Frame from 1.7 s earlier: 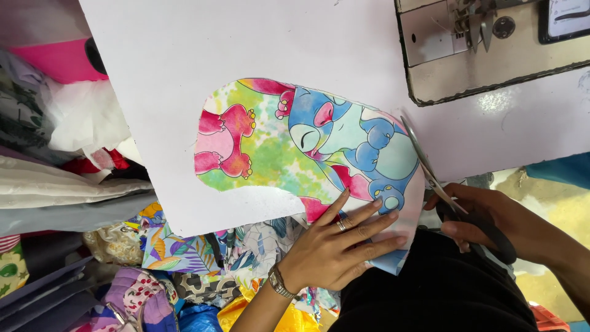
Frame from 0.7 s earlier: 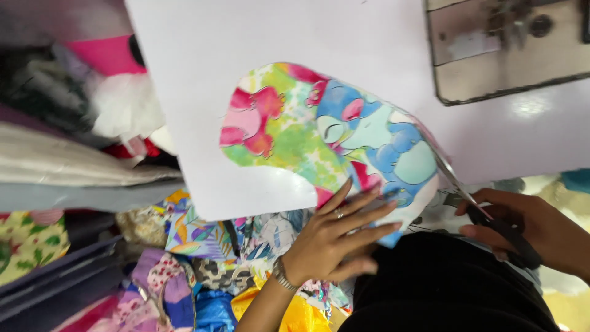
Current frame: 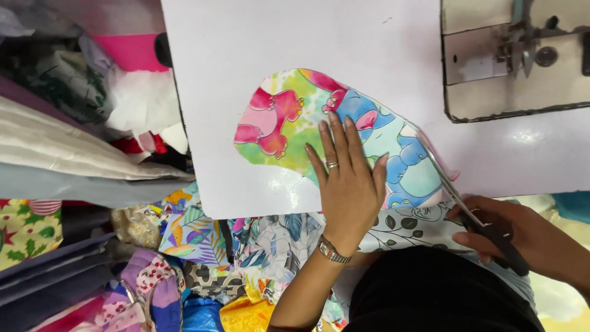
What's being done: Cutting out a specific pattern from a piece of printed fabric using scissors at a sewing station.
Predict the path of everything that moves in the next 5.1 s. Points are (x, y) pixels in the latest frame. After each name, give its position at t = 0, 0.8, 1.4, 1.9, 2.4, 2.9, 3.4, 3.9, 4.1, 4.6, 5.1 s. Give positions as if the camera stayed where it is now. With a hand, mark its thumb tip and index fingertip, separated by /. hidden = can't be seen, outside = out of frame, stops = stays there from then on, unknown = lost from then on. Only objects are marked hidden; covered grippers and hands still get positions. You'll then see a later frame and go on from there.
black-handled scissors: (468, 213) (464, 215) (473, 218) (473, 219) (470, 220) (472, 218) (469, 223) (470, 223) (468, 225) (467, 223) (462, 222)
cartoon-print fabric piece: (346, 138) (348, 140) (355, 139) (359, 140) (359, 141) (359, 141) (364, 147) (366, 151) (368, 153) (370, 157) (373, 162)
left hand: (387, 156)/(348, 120) (388, 158)/(351, 121) (358, 148)/(319, 119) (362, 152)/(326, 119) (363, 153)/(327, 120) (364, 153)/(327, 120) (371, 162)/(337, 126) (374, 166)/(340, 129) (375, 169)/(342, 132) (377, 173)/(345, 134) (382, 179)/(351, 139)
right hand: (452, 234)/(447, 225) (447, 234)/(447, 218) (454, 232)/(455, 222) (456, 239)/(454, 221) (451, 238)/(452, 215) (455, 238)/(460, 223) (452, 242)/(452, 220) (455, 244)/(459, 232) (451, 246)/(452, 226) (451, 241)/(454, 231) (444, 242)/(444, 214)

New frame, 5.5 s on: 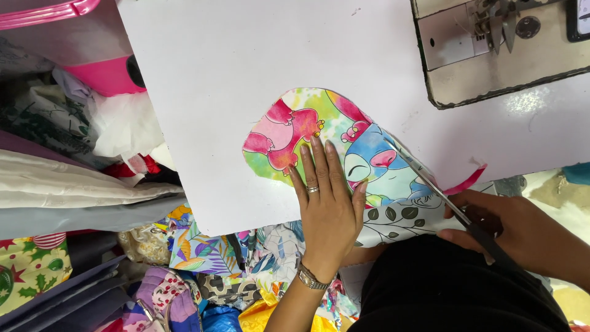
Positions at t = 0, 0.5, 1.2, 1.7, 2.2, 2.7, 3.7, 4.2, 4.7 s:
cartoon-print fabric piece: (355, 164) (357, 169) (355, 172) (356, 173) (359, 174) (360, 175) (363, 176) stops
left hand: (367, 181)/(330, 145) (370, 187)/(335, 149) (356, 172)/(310, 144) (358, 174)/(311, 144) (364, 180)/(319, 146) (365, 181)/(321, 148) (372, 190)/(334, 153) (374, 194)/(336, 153) (378, 198)/(343, 156)
right hand: (442, 233)/(441, 217) (435, 229)/(436, 216) (432, 232)/(435, 214) (439, 231)/(439, 222) (428, 234)/(429, 211) (434, 233)/(437, 227) (429, 230)/(433, 224) (432, 234)/(434, 221) (428, 231)/(431, 217)

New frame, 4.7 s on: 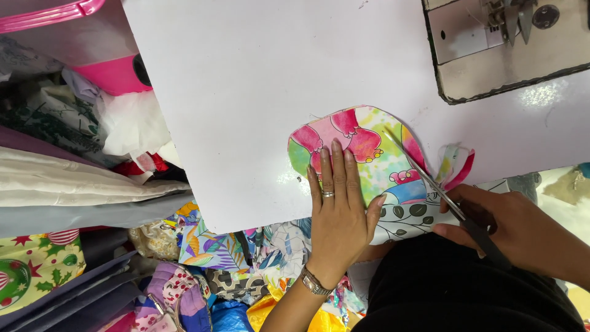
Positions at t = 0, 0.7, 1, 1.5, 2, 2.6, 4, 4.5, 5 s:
black-handled scissors: (455, 209) (458, 207) (455, 207) (457, 204) (456, 208) (456, 206) (450, 205) (464, 214) (468, 209)
cartoon-print fabric piece: (374, 175) (376, 172) (377, 172) (381, 174) (384, 176) (386, 178) (391, 173) (424, 172) (407, 172)
left hand: (385, 195)/(350, 153) (385, 182)/(346, 144) (389, 174)/(348, 140) (394, 179)/(354, 141) (396, 182)/(357, 142) (401, 186)/(364, 146) (395, 189)/(376, 147) (423, 179)/(418, 132) (385, 143)/(344, 110)
right hand: (437, 229)/(441, 215) (448, 233)/(449, 217) (439, 232)/(440, 216) (445, 229)/(448, 216) (443, 234)/(443, 219) (442, 229)/(446, 216) (435, 229)/(438, 212) (452, 239)/(456, 220) (456, 237)/(451, 215)

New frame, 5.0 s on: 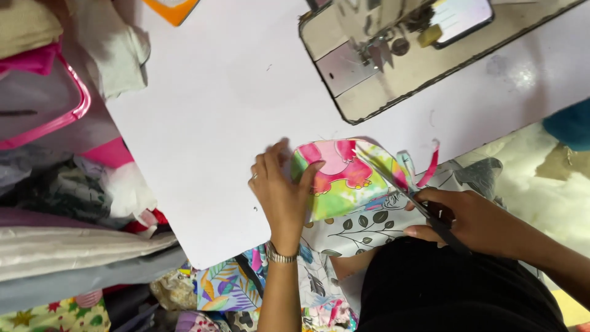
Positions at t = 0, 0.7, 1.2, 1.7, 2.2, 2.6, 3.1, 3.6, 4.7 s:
black-handled scissors: (417, 204) (414, 198) (418, 196) (417, 192) (422, 191) (424, 189) (436, 186) (442, 182) (419, 171)
cartoon-print fabric piece: (348, 183) (336, 186) (336, 185) (337, 187) (334, 187) (335, 186) (337, 185) (340, 186) (351, 188)
left hand: (322, 162)/(285, 142) (311, 165)/(302, 143) (317, 167)/(315, 166) (318, 171)/(319, 167) (314, 170)/(316, 172) (315, 170)/(316, 172) (316, 170)/(318, 172) (316, 171)/(319, 172) (320, 175)/(325, 172)
right hand: (409, 232)/(407, 213) (412, 227)/(404, 215) (416, 228)/(407, 211) (416, 228)/(408, 204) (420, 222)/(418, 204) (424, 220)/(421, 205) (440, 215)/(434, 185) (451, 204)/(438, 177) (423, 201)/(418, 168)

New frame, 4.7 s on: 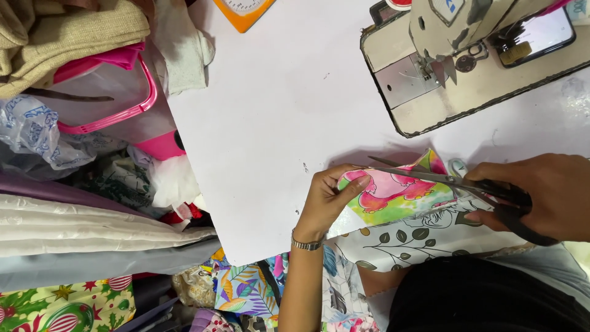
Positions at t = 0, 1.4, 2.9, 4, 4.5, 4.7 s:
black-handled scissors: (470, 186) (476, 179) (474, 179) (487, 129) (436, 126) (413, 125)
cartoon-print fabric piece: (398, 196) (402, 199) (403, 200) (324, 158) (324, 160) (306, 158)
thin printed fabric strip: (455, 168) (455, 168) (455, 168) (439, 131) hidden hidden
left hand: (367, 181)/(372, 178) (371, 186)/(377, 176) (374, 196)/(381, 185) (226, 159)/(216, 149) (326, 172)/(306, 143) (297, 163)/(276, 147)
right hand: (472, 218)/(468, 183) (492, 217)/(481, 178) (496, 212)/(486, 180) (491, 157)/(495, 128) unknown

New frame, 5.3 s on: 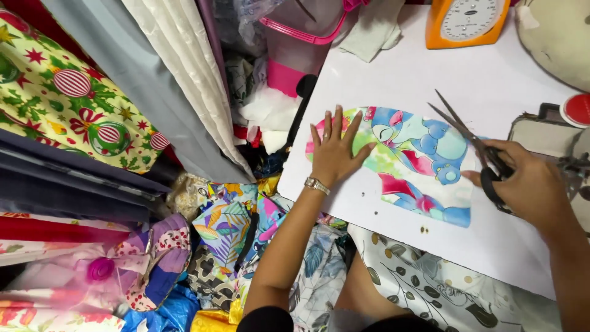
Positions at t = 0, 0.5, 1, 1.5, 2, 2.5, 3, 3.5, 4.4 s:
black-handled scissors: (479, 146) (522, 84) (526, 102) stops
cartoon-print fabric piece: (401, 157) (377, 155) (373, 163) (369, 168) (380, 164) (380, 162) (396, 144) (394, 121) (407, 226)
thin printed fabric strip: hidden (476, 99) (436, 94) (504, 68) stops
left hand: (373, 144)/(361, 110) (358, 145)/(366, 124) (363, 169)/(365, 137) (395, 152)/(401, 123) (395, 140)/(395, 107) (390, 130)/(379, 111) (407, 117)/(406, 111) (402, 64)/(407, 66) (419, 183)/(394, 130)
right hand: (465, 178)/(485, 147) (500, 113)/(543, 90) (457, 96)/(448, 90) (401, 155)/(405, 125) (397, 174)/(427, 139) (480, 182)/(474, 169) (517, 64)/(503, 59) (416, 88)/(404, 42) (436, 190)/(451, 175)

